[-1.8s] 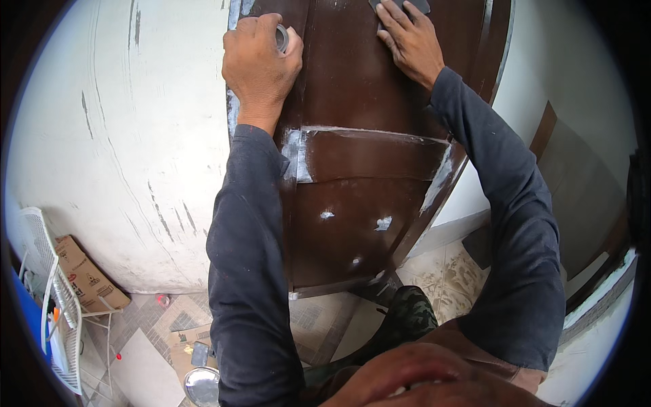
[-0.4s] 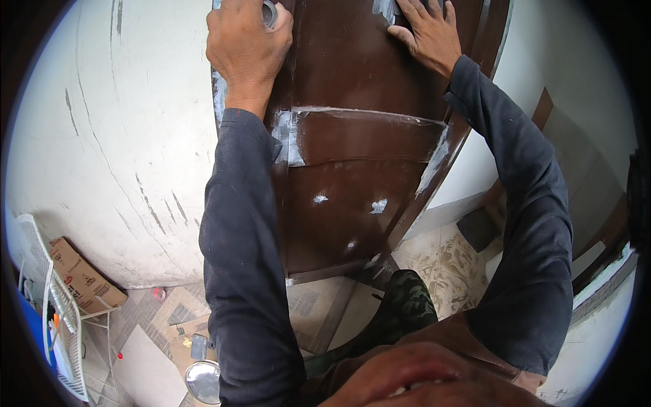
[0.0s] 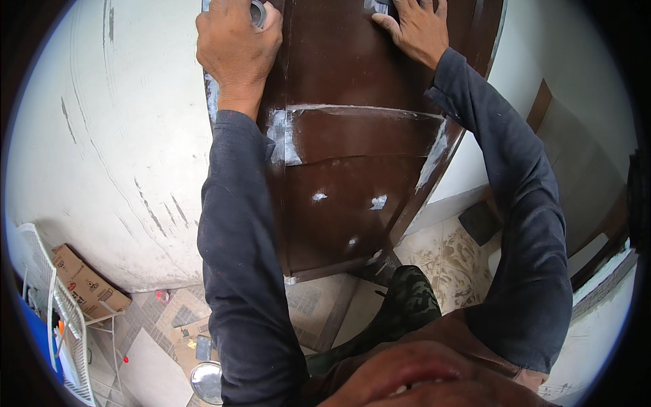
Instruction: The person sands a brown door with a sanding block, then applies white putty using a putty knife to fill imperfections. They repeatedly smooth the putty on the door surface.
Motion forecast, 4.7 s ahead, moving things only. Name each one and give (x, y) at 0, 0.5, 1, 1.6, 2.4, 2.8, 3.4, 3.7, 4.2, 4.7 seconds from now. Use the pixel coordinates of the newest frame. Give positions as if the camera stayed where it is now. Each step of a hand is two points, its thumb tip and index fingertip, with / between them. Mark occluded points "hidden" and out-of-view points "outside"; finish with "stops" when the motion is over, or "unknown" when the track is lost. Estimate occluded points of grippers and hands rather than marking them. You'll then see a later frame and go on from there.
gray folded sandpaper pad: (395, 8) outside (420, 8) (481, 83) (514, 55) (515, 59) (517, 63) (516, 62) stops
left hand: (270, 8)/outside outside outside (513, 100)/(487, 27) (512, 71)/(519, 45) (509, 71)/(516, 50) (515, 73)/(522, 51) (516, 77)/(522, 53) (514, 74)/(520, 51) (509, 71)/(514, 48)
right hand: (372, 28)/outside (381, 6)/outside (401, 24)/outside (500, 78)/(503, 64) (453, 237)/(447, 234) (457, 227)/(452, 226) (458, 235)/(452, 233) (460, 237)/(455, 236) (460, 236)/(454, 234) (456, 233)/(450, 231)

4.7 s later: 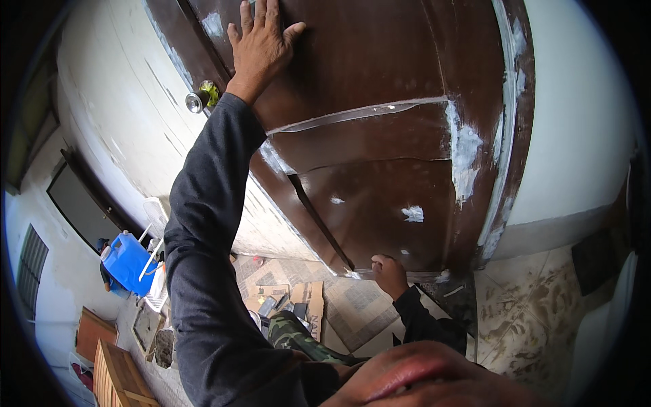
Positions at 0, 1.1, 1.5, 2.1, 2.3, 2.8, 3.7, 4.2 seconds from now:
gray folded sandpaper pad: (262, 12) hidden hidden hidden hidden (273, 39) (242, 45) hidden
left hand: (293, 16)/outside (284, 15)/outside (279, 21)/(247, 0) (278, 18)/outside (283, 36)/(265, 6) (298, 67)/(290, 31) (272, 50)/(248, 27) (269, 31)/(243, 9)
right hand: (376, 264)/(375, 259) (368, 264)/(366, 261) (361, 263)/(360, 260) (365, 260)/(364, 257) (364, 262)/(364, 258) (364, 260)/(363, 256) (353, 260)/(353, 257) (343, 259)/(343, 259)

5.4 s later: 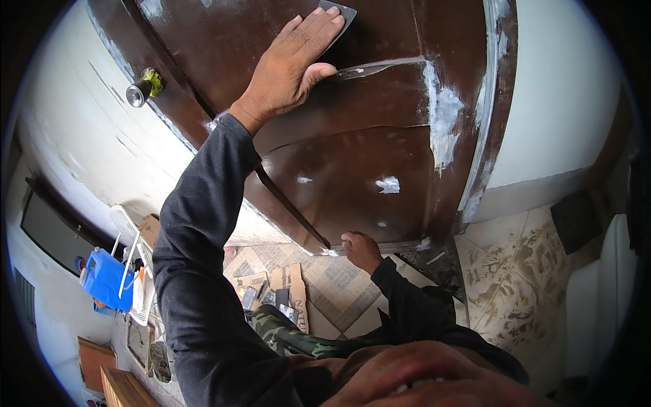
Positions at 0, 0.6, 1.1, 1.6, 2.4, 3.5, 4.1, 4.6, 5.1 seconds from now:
gray folded sandpaper pad: (330, 23) (353, 83) (262, 125) (333, 162) (387, 223) (384, 225) (405, 214) (300, 255) (303, 221)
left hand: (327, 64)/(328, 15) (348, 135)/(357, 86) (288, 151)/(272, 126) (336, 181)/(331, 160) (451, 150)/(460, 112) (435, 168)/(453, 147) (387, 210)/(399, 192) (295, 247)/(308, 248) (228, 275)/(236, 274)
right hand: (344, 242)/(344, 241) (333, 246)/(331, 243) (339, 251)/(338, 248) (360, 230)/(362, 222) (382, 226)/(384, 223) (379, 230)/(381, 226) (402, 219)/(406, 212) (292, 272)/(301, 253) (292, 228)/(294, 221)

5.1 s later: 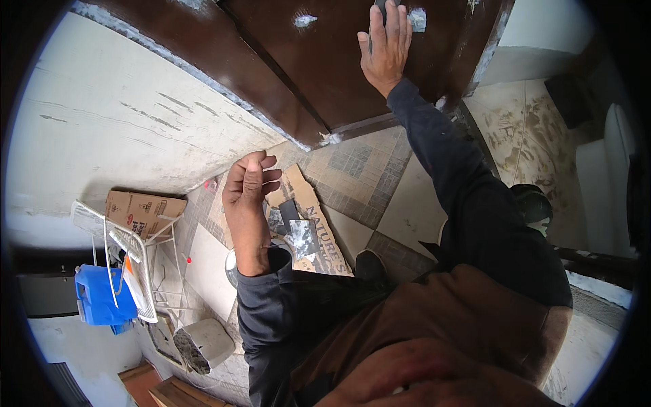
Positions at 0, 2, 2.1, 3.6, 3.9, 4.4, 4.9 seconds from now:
gray folded sandpaper pad: (387, 14) outside outside (498, 66) (497, 23) (471, 42) (478, 20)
left hand: (250, 161)/(264, 157) (400, 211)/(379, 186) (400, 210)/(378, 187) (450, 173)/(434, 155) (460, 170)/(444, 154) (448, 174)/(433, 157) (446, 181)/(433, 161)
right hand: (357, 39)/(370, 15) outside outside (488, 36)/(499, 47) (483, 23)/(500, 28) (463, 50)/(477, 36) (448, 31)/(463, 14)

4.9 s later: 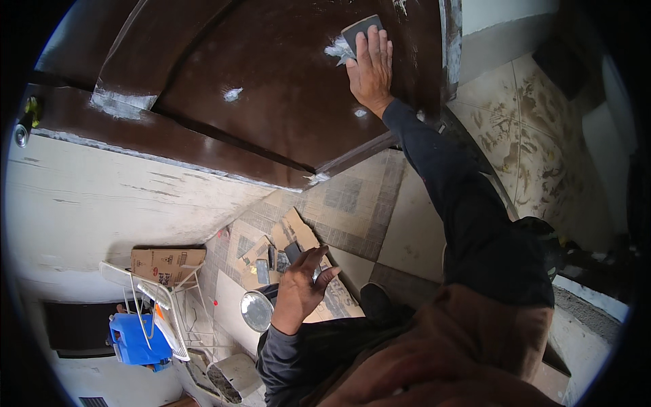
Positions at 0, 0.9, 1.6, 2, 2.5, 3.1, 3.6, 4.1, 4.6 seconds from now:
gray folded sandpaper pad: (364, 38) (336, 8) (324, 89) (274, 211) (409, 73) (394, 72) (335, 111) (328, 96) (327, 88)
left hand: (337, 270)/(324, 250) (328, 291)/(314, 270) (300, 265)/(278, 233) (270, 225)/(287, 225) (353, 236)/(356, 230) (347, 241)/(351, 234) (192, 352)/(200, 300) (195, 336)/(203, 298) (196, 327)/(214, 289)
right hand: (332, 74)/(338, 44) (287, 48)/(283, 14) (355, 81)/(372, 40) (297, 215)/(280, 193) (388, 89)/(423, 50) (376, 90)/(406, 47) (323, 118)/(339, 87) (310, 104)/(341, 78) (299, 99)/(324, 70)

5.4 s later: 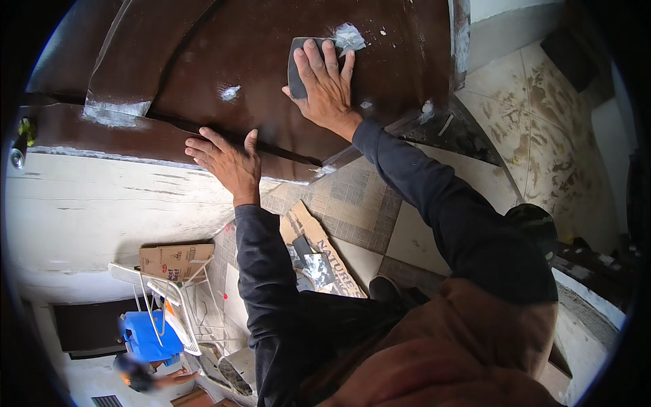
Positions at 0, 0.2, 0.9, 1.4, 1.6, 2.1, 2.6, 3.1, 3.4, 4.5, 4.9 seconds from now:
gray folded sandpaper pad: (310, 67) (325, 55) (364, 47) (356, 62) (369, 35) (365, 33) (340, 40) (363, 40) (348, 41) (364, 17) (362, 30)
left hand: (260, 132)/(202, 128) (266, 123)/(208, 119) (278, 106)/(212, 110) (283, 127)/(223, 125) (289, 132)/(228, 121) (307, 125)/(251, 105) (305, 123)/(250, 105) (301, 124)/(248, 106) unknown
right hand: (296, 81)/(318, 42) (307, 69)/(334, 33) (322, 50)/(359, 14) (319, 57)/(356, 30) (315, 45)/(358, 19) (321, 48)/(355, 18) (318, 52)/(346, 22) (324, 49)/(361, 26) (305, 59)/(339, 26) (337, 28)/(375, 7) (332, 34)/(371, 11)

